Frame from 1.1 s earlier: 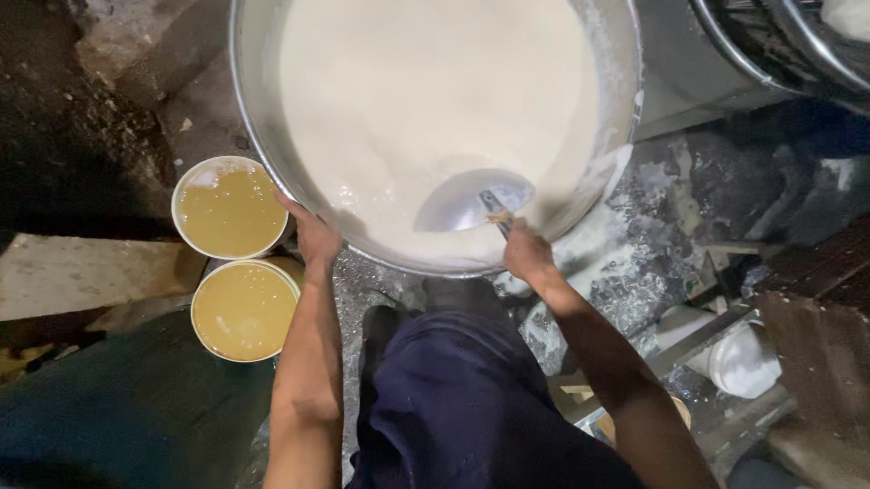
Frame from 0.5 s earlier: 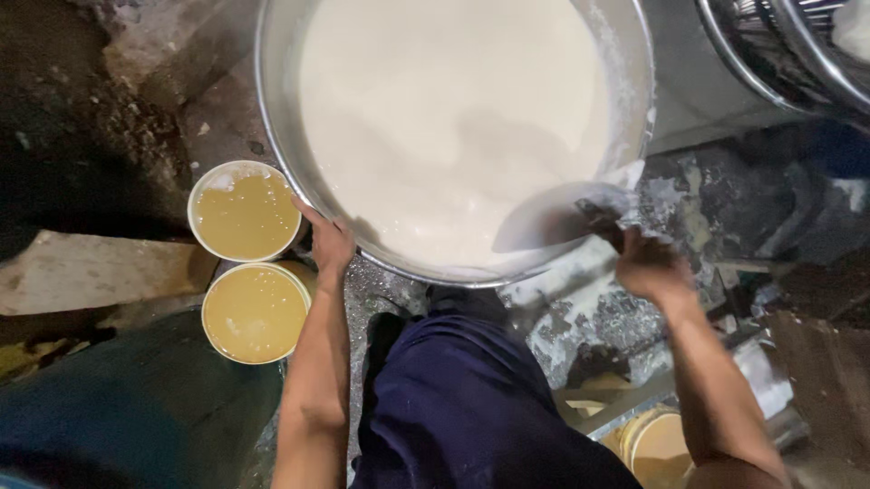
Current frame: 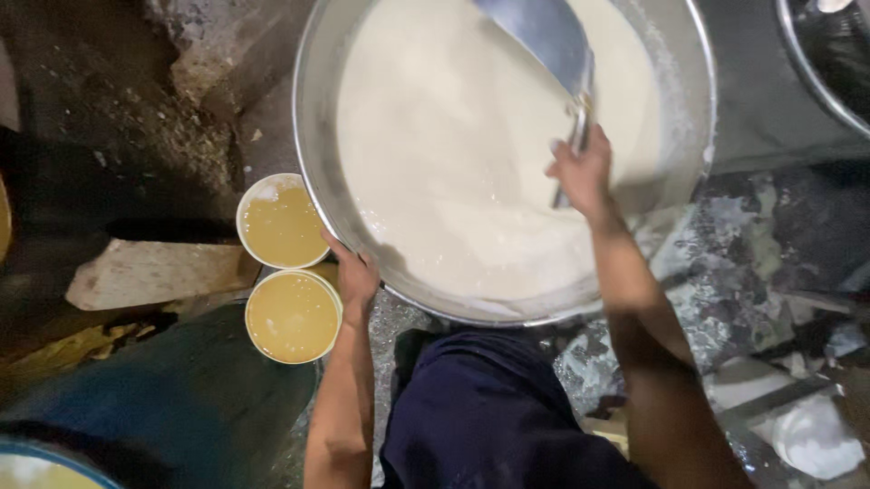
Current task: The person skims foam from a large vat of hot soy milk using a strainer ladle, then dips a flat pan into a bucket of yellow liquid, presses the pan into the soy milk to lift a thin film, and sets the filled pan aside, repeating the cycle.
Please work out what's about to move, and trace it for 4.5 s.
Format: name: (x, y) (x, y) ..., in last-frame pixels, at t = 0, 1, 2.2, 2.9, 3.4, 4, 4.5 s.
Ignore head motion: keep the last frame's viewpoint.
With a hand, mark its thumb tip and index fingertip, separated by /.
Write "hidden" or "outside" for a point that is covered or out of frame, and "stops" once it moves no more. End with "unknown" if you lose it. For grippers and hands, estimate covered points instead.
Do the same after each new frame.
shallow metal pan with handle: (544, 38) (416, 94) (572, 213) (610, 45) (578, 83) (507, 149) (422, 185)
left hand: (364, 248)/(313, 227) (357, 255)/(311, 233) (362, 248)/(315, 224) (360, 252)/(313, 230) (358, 255)/(312, 234) (359, 248)/(311, 228) (355, 270)/(330, 256)
right hand: (556, 142)/(567, 131) (447, 131)/(458, 114) (602, 240)/(611, 242) (638, 126)/(658, 115) (570, 129)/(609, 108) (511, 193)/(533, 176) (463, 237)/(472, 212)

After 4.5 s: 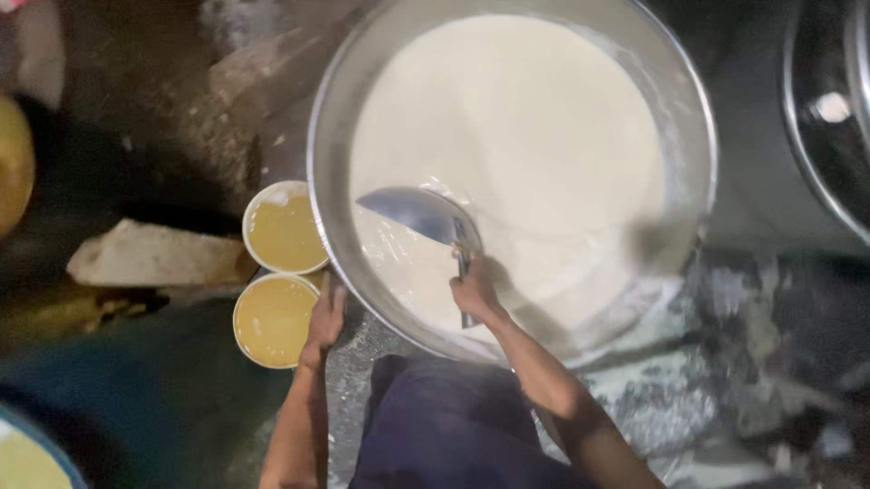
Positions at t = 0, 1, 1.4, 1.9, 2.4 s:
shallow metal pan with handle: (424, 217) outside outside (110, 449) (53, 476)
left hand: (346, 288)/(325, 270) outside outside outside outside
right hand: (455, 273)/(468, 250) (84, 352)/(86, 342) (59, 374)/(45, 366) (157, 438)/(161, 433) (116, 477)/(127, 465)

